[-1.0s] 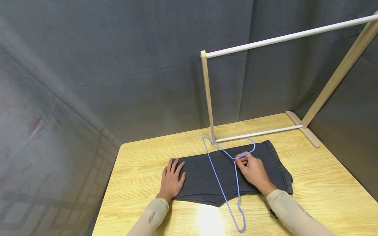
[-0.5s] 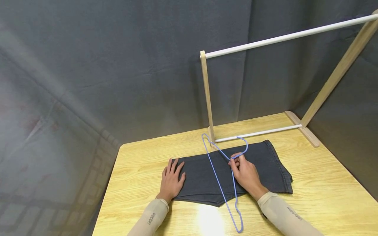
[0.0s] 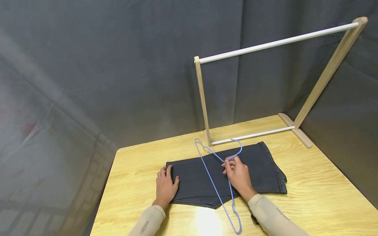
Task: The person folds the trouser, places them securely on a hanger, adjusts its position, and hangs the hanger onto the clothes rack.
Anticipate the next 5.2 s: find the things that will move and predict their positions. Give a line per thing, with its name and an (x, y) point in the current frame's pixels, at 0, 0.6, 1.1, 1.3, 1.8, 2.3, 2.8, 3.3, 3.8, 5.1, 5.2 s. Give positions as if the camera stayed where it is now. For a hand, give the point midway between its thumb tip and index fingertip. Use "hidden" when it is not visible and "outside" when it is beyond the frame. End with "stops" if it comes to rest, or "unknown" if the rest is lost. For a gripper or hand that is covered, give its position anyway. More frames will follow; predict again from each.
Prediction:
dark gray trousers: (221, 178) (214, 178) (234, 172) stops
light blue clothes hanger: (223, 173) (216, 171) (202, 176) (198, 178) (198, 178) (199, 179) stops
left hand: (176, 172) (171, 177) (170, 175) (170, 174) (173, 178) (184, 176) (198, 177) (201, 174) (202, 171) stops
right hand: (228, 162) (222, 160) (210, 170) (207, 172) (206, 173) (206, 173) (207, 173) (206, 173) (205, 173) (208, 176) (208, 176)

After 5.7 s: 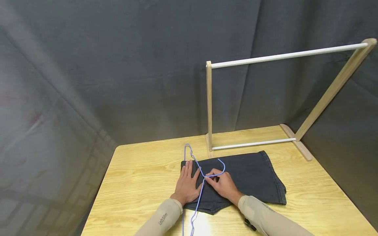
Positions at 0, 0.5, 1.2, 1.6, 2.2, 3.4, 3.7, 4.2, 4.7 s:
light blue clothes hanger: (201, 182) (200, 181) (197, 179) (196, 179) (180, 179) (171, 180) (175, 181) (179, 183) hidden
left hand: (203, 177) (203, 176) (201, 182) (201, 185) (183, 176) (171, 176) (175, 178) (179, 182) unknown
right hand: (207, 180) (206, 179) (202, 176) (200, 176) (197, 176) (189, 177) (202, 174) (235, 179) unknown

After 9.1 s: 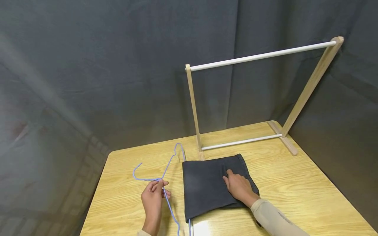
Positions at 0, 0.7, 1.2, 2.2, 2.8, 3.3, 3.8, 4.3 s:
dark gray trousers: (216, 185) (205, 192) (204, 192) (209, 190) stops
light blue clothes hanger: (165, 183) (153, 193) (160, 195) stops
left hand: (163, 183) (152, 195) (159, 197) (160, 197) (160, 194) stops
right hand: (227, 179) (216, 183) (215, 184) (229, 177) (233, 186) stops

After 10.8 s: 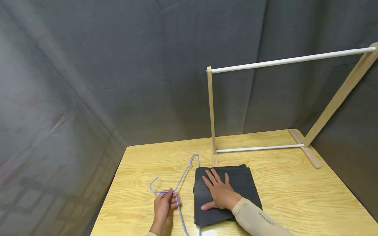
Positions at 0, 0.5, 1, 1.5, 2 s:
right hand: (204, 194) (199, 195) (196, 195) (195, 190) (201, 188)

